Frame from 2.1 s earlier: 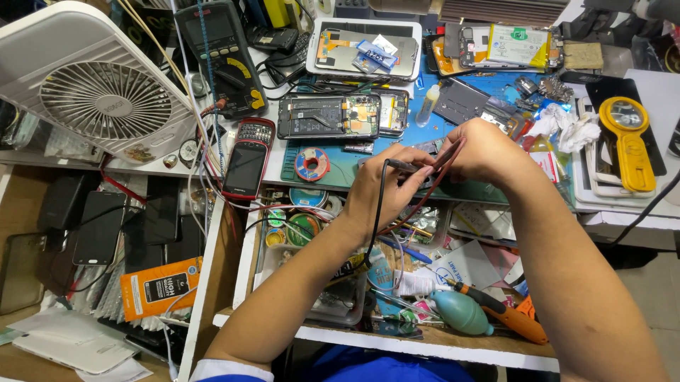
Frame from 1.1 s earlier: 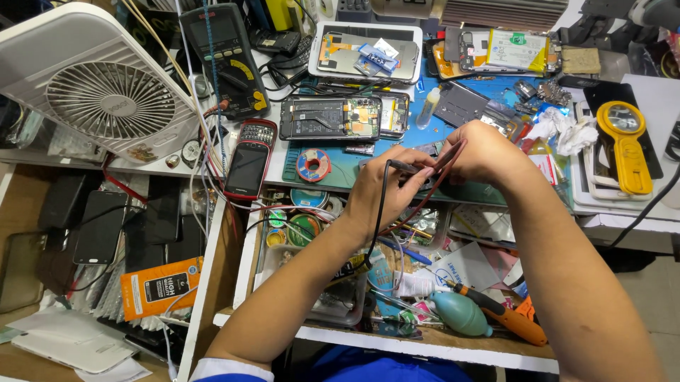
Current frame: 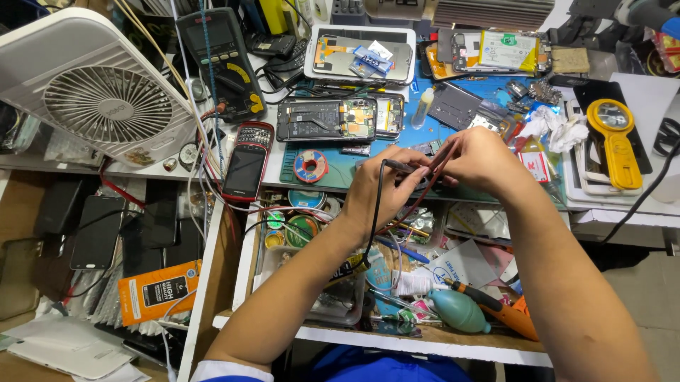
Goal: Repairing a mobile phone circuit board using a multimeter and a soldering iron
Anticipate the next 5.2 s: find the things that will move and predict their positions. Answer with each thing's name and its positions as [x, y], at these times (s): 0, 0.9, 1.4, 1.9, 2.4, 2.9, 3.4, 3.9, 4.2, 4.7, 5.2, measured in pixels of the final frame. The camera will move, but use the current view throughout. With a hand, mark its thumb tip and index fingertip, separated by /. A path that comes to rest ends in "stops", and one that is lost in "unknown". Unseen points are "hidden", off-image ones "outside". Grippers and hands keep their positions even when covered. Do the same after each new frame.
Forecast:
black multimeter probe: [399, 166] [399, 166] [399, 166] [399, 165] [399, 165] [399, 166] [419, 221] [400, 232] [382, 237] [402, 276] [398, 273]
red multimeter probe: [442, 155] [444, 154] [445, 153] [445, 154] [445, 153] [444, 155] [440, 187] [450, 194] [444, 200] [469, 211] [458, 240]
grey circuit board holder: [414, 150] [414, 150] [414, 150] [414, 150] [414, 150] [414, 150] [414, 150] [414, 167] [414, 174] [420, 176] [420, 176]
left hand: [423, 167]/[428, 161] [423, 166]/[426, 161] [423, 167]/[426, 161] [423, 166]/[426, 161] [424, 167]/[426, 161] [423, 167]/[426, 161] [448, 214]/[451, 159] [443, 222]/[452, 178] [435, 220]/[439, 173] [430, 217]/[429, 154] [313, 249]/[295, 216]
right hand: [430, 171]/[434, 172] [429, 170]/[435, 171] [430, 170]/[436, 171] [431, 171]/[436, 171] [432, 172]/[435, 171] [432, 174]/[434, 171] [434, 208]/[429, 195] [437, 226]/[436, 202] [447, 256]/[455, 220] [416, 263]/[410, 256] [399, 289]/[403, 272]

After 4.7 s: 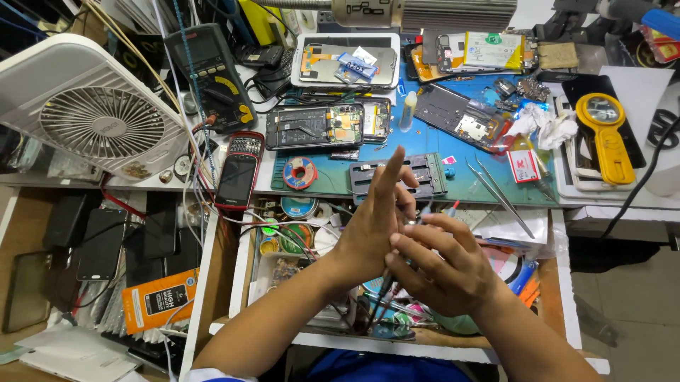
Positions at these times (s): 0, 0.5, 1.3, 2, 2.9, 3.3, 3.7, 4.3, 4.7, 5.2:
red multimeter probe: [452, 211] [446, 240] [438, 279] stops
blue-handled soldering iron: [661, 20] [661, 20] [661, 20] [661, 20] [661, 20] [661, 20] [661, 20] [522, 109] [442, 137] [432, 148]
tiny phone circuit board: hidden hidden hidden hidden hidden hidden [388, 161] [361, 153] [361, 144] [366, 144]
left hand: [412, 218]/[400, 157] [298, 254]/[283, 221] [402, 192]/[403, 172] [400, 193]/[401, 174] [401, 181]/[402, 173] [398, 174]/[398, 175] [388, 166]/[388, 169] [356, 144]/[361, 151] [356, 143]/[360, 151] [361, 149]/[362, 154]
right hand: [396, 265]/[390, 259] [387, 291]/[392, 274] [431, 179]/[434, 172] [426, 182]/[433, 175] [425, 171]/[425, 169] [430, 165]/[435, 157] [620, 54]/[631, 69] [551, 67]/[540, 80] [432, 117]/[449, 116] [453, 117]/[461, 106]

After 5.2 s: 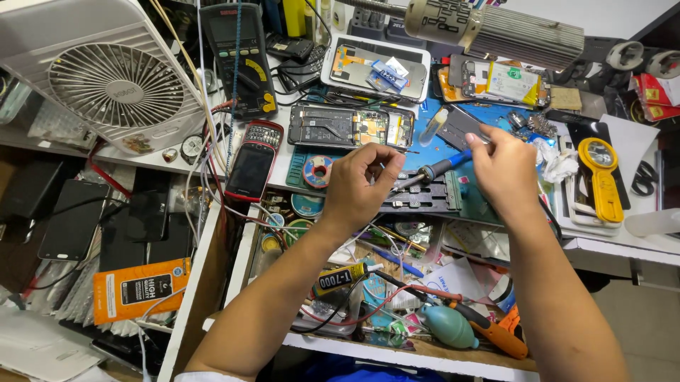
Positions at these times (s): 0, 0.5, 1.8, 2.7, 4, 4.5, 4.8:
metal tweezers: [530, 227] [530, 227] [530, 227] [530, 227] [498, 199] [510, 178] [478, 190]
tiny phone circuit board: [405, 152] [430, 177] [455, 192] [448, 190] [395, 170] [400, 177] [401, 177]
left hand: [400, 156]/[398, 161] [433, 187]/[430, 189] [447, 205]/[453, 198] [437, 194]/[443, 190] [389, 169]/[391, 166] [390, 176]/[393, 174] [390, 175]/[396, 173]
right hand: [472, 139]/[479, 129] [471, 190]/[475, 175] [459, 197]/[454, 196] [457, 200]/[446, 193] [498, 212]/[501, 197] [508, 197]/[508, 176] [466, 205]/[466, 179]

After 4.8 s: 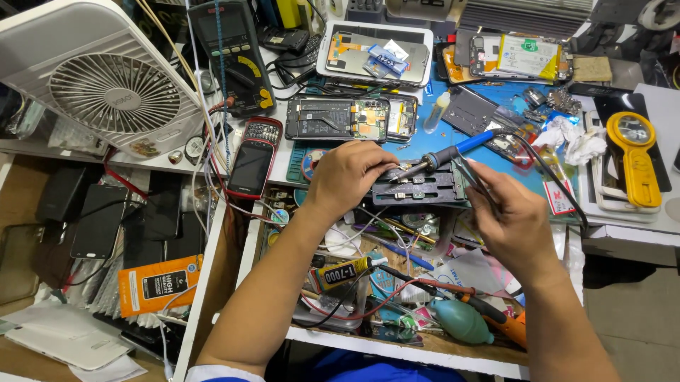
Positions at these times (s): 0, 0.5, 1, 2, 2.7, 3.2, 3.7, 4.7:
metal tweezers: [475, 179] [438, 176] [433, 178] [478, 139] [463, 124] [463, 123] [465, 121] [436, 174]
tiny phone circuit board: [401, 168] [403, 168] [404, 168] [402, 163] [399, 147] [399, 146] [401, 147] [402, 167]
left hand: [389, 166]/[395, 164] [393, 164]/[397, 163] [393, 164]/[398, 165] [391, 161]/[392, 158] [389, 149]/[391, 149] [389, 150]/[390, 150] [390, 152]/[391, 151] [391, 165]/[394, 163]
right hand: [472, 195]/[470, 167] [456, 191]/[451, 180] [458, 192]/[454, 185] [490, 161]/[491, 153] [475, 141]/[475, 134] [476, 140]/[474, 134] [476, 140]/[475, 133] [456, 186]/[453, 180]

